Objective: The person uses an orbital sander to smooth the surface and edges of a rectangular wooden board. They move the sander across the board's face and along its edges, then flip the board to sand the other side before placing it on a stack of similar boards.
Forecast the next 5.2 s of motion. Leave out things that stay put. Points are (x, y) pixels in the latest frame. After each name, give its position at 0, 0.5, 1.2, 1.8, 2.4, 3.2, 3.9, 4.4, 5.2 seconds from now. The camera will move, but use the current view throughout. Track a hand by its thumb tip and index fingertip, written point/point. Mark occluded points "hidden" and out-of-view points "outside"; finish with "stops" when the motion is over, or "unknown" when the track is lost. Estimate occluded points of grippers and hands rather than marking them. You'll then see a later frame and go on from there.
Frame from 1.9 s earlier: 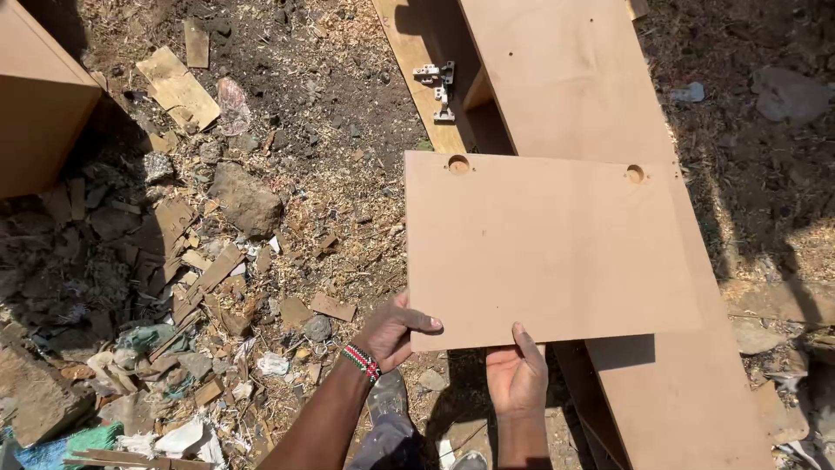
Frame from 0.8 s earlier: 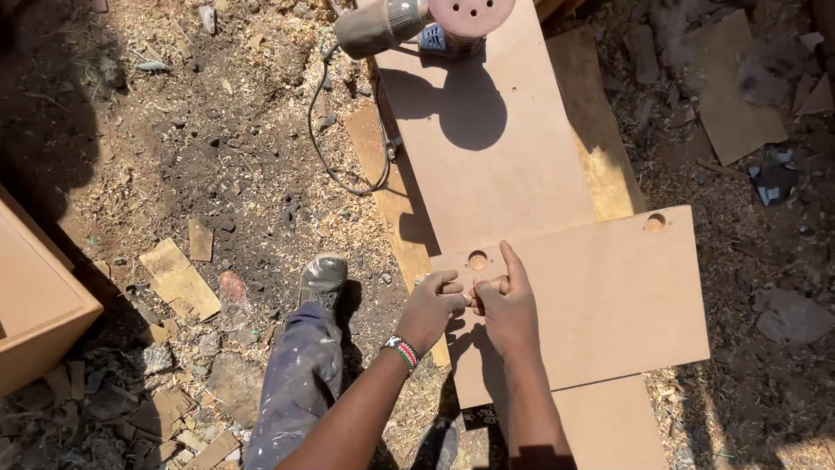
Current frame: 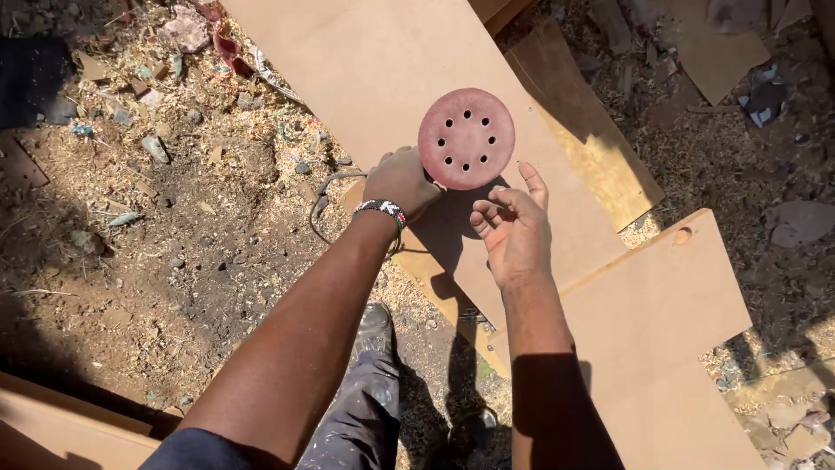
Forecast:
blue orbital sander with dust canister: (459, 146) (450, 300) outside (585, 431) (551, 368) (583, 328) (578, 346) (642, 315) (670, 275)
left hand: (434, 192)/(428, 168) (443, 341)/(440, 340) (494, 469)/outside (432, 402)/(422, 407) (426, 382)/(417, 381) (509, 279)/(514, 283) (517, 283)/(519, 285) (553, 314)/(532, 312) (547, 334)/(539, 333)
right hand: (499, 192)/(519, 168) (516, 333)/(509, 311) outside (595, 457)/outside (546, 368)/(597, 383) (573, 332)/(619, 336) (566, 360)/(614, 354) (639, 322)/(687, 323) (669, 281)/(723, 283)

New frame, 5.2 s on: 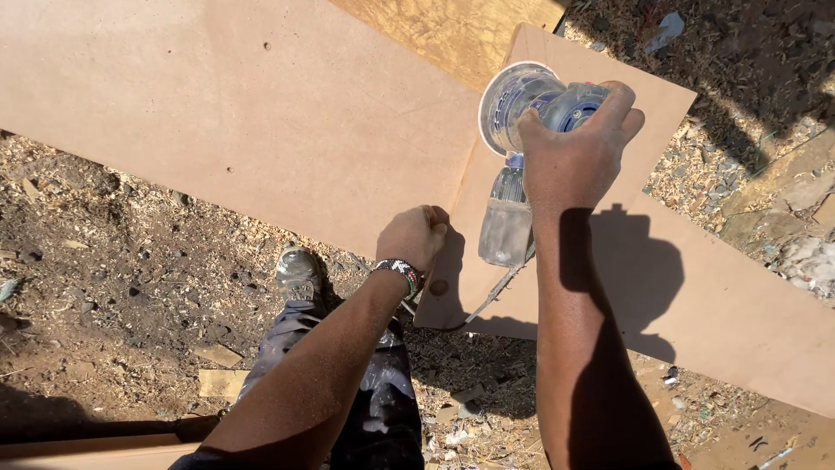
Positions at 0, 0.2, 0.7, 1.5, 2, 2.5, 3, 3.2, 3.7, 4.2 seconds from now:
rectangular MDF board with two round hinge holes: (524, 185) (529, 179) (530, 191) (533, 193) (486, 186) (518, 193) (524, 214) stops
blue orbital sander with dust canister: (538, 112) (549, 93) (551, 134) (460, 311) (464, 369) (514, 382) (404, 345) (450, 350) (378, 329) (453, 344)
left hand: (445, 236)/(440, 238) (452, 192)/(449, 196) (430, 161)/(433, 188) (438, 182)/(423, 189) (505, 275)/(542, 260) (495, 285)/(542, 255) (482, 304)/(512, 291) (475, 308)/(513, 292) stops
right hand: (536, 122)/(600, 95) (540, 94)/(615, 72) (538, 137)/(616, 128) (441, 313)/(496, 321) (439, 378)/(480, 391) (494, 390)/(526, 408) (386, 366)/(405, 374) (448, 378)/(452, 374) (373, 354)/(383, 341) (453, 370)/(455, 357)

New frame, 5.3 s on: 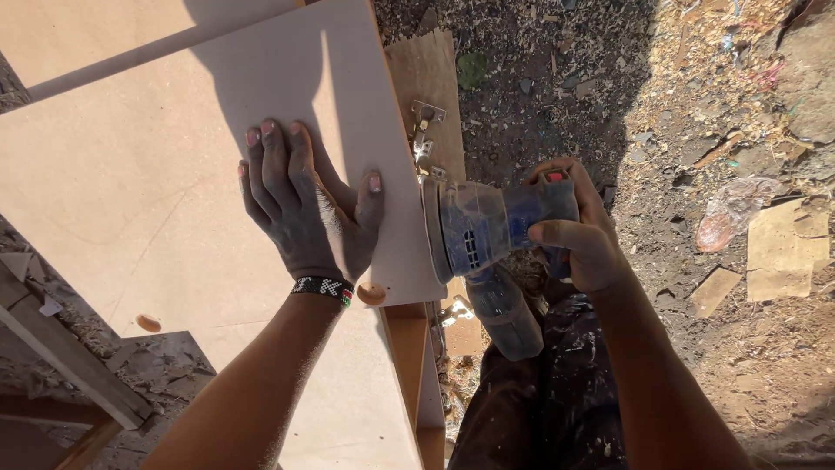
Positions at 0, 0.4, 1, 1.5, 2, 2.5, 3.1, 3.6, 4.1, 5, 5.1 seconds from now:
rectangular MDF board with two round hinge holes: (209, 183) (229, 174) (212, 180) (202, 183) (198, 197) (178, 212) (180, 213) (186, 216) (172, 206) (176, 188) (187, 187)
blue orbital sander with dust canister: (489, 226) (478, 153) (492, 255) (467, 79) (493, 208) (480, 119) (492, 236) (483, 111) (514, 213) (497, 165) (500, 209)
left hand: (370, 173)/(295, 129) (369, 165)/(295, 122) (361, 167)/(295, 126) (373, 163)/(301, 122) (374, 166)/(300, 124) (384, 168)/(308, 123) (352, 167)/(308, 123) (363, 168)/(310, 122) (366, 165)/(308, 123) (375, 171)/(309, 121) (376, 174)/(309, 124)
right hand: (541, 238)/(533, 187) (538, 152)/(536, 105) (537, 261)/(532, 219) (531, 56)/(522, 22) (542, 217)/(547, 163) (531, 111)/(562, 48) (530, 264)/(556, 204) (542, 109)/(567, 43) (561, 185)/(550, 178) (535, 133)/(508, 122) (538, 184)/(518, 165)

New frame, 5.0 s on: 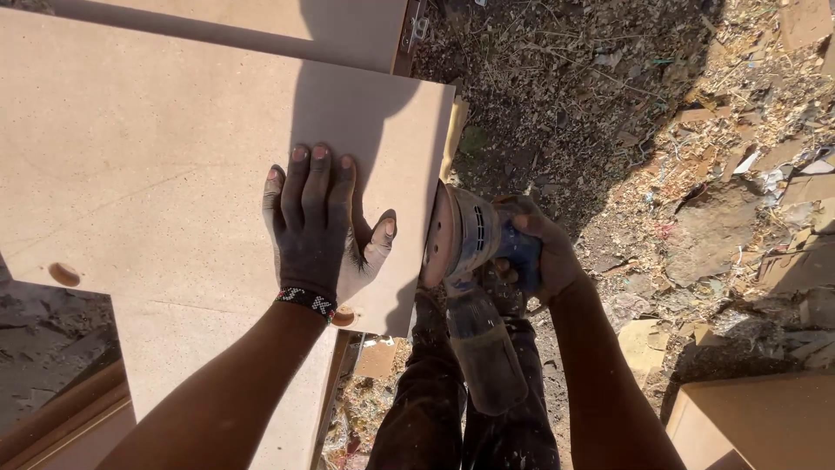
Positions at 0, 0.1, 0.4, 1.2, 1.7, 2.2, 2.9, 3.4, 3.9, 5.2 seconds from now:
rectangular MDF board with two round hinge holes: (202, 176) (212, 178) (217, 175) (221, 178) (213, 176) (210, 175) (226, 174) (236, 174) (223, 176) (201, 183)
blue orbital sander with dust canister: (476, 238) (467, 274) (467, 275) (460, 312) (502, 149) (494, 187) (462, 282) (495, 149) (471, 272) (471, 273)
left hand: (394, 222)/(352, 160) (393, 225)/(350, 161) (392, 227)/(349, 164) (388, 213)/(340, 160) (393, 219)/(348, 160) (392, 219)/(344, 160) (392, 219)/(341, 161) (396, 221)/(344, 163) (390, 221)/(342, 162) (382, 208)/(347, 159)
right hand: (516, 226)/(496, 206) (505, 266)/(492, 243) (504, 269)/(505, 242) (497, 315)/(491, 287) (555, 146)/(551, 125) (543, 186)/(542, 162) (497, 262)/(479, 248) (543, 121)/(502, 121) (508, 278)/(506, 250) (516, 283)/(527, 241)

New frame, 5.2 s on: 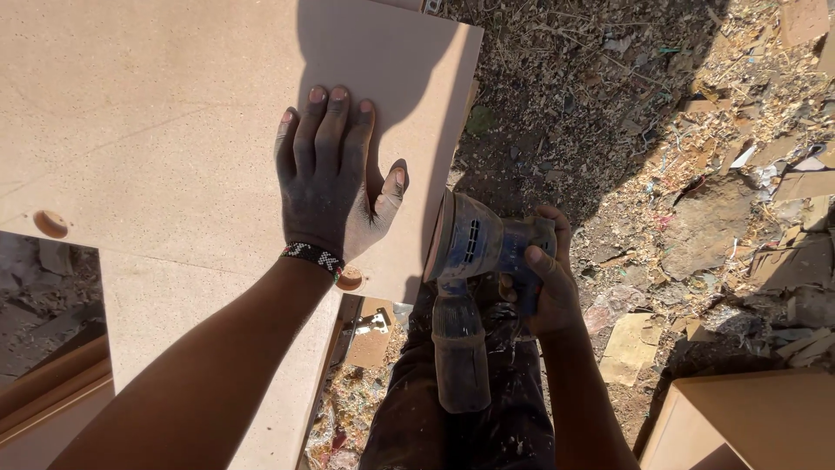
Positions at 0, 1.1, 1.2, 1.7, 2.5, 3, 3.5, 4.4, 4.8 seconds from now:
rectangular MDF board with two round hinge holes: (209, 117) (240, 99) (239, 104) (289, 82) (332, 157) (290, 182) (288, 152) (289, 126) (295, 137)
blue orbital sander with dust canister: (483, 244) (614, 257) (606, 263) (546, 277) (518, 297) (486, 287) (480, 278) (489, 263) (500, 258)
left hand: (399, 163)/(365, 106) (448, 270)/(448, 248) (442, 242)/(436, 210) (395, 221)/(397, 161) (455, 146)/(429, 112) (371, 175)/(330, 127) (366, 177)/(329, 127) (374, 180)/(334, 131) (378, 178)/(335, 131)
right hand: (531, 253)/(540, 213) (688, 278)/(694, 250) (679, 280)/(682, 255) (606, 303)/(610, 259) (573, 317)/(573, 278) (535, 296)/(543, 265) (528, 288)/(537, 257) (543, 274)/(554, 238) (544, 279)/(573, 234)

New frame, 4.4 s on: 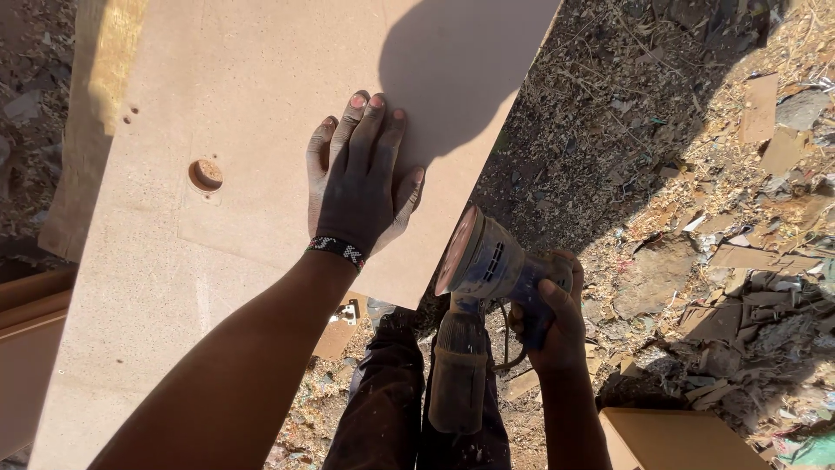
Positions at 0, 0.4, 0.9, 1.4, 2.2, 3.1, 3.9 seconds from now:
rectangular MDF board with two round hinge holes: (359, 98) (357, 110) (343, 133) (343, 143) (353, 139) (360, 108) (372, 87)
blue orbital sander with dust canister: (496, 268) (512, 264) (503, 266) (500, 265) (483, 274) (508, 250) (509, 285)
right hand: (547, 285)/(557, 256) (553, 288)/(581, 254) (541, 290)/(573, 258) (546, 293)/(572, 261) (529, 289)/(540, 258) (564, 272)/(574, 245) (562, 313)/(574, 278)

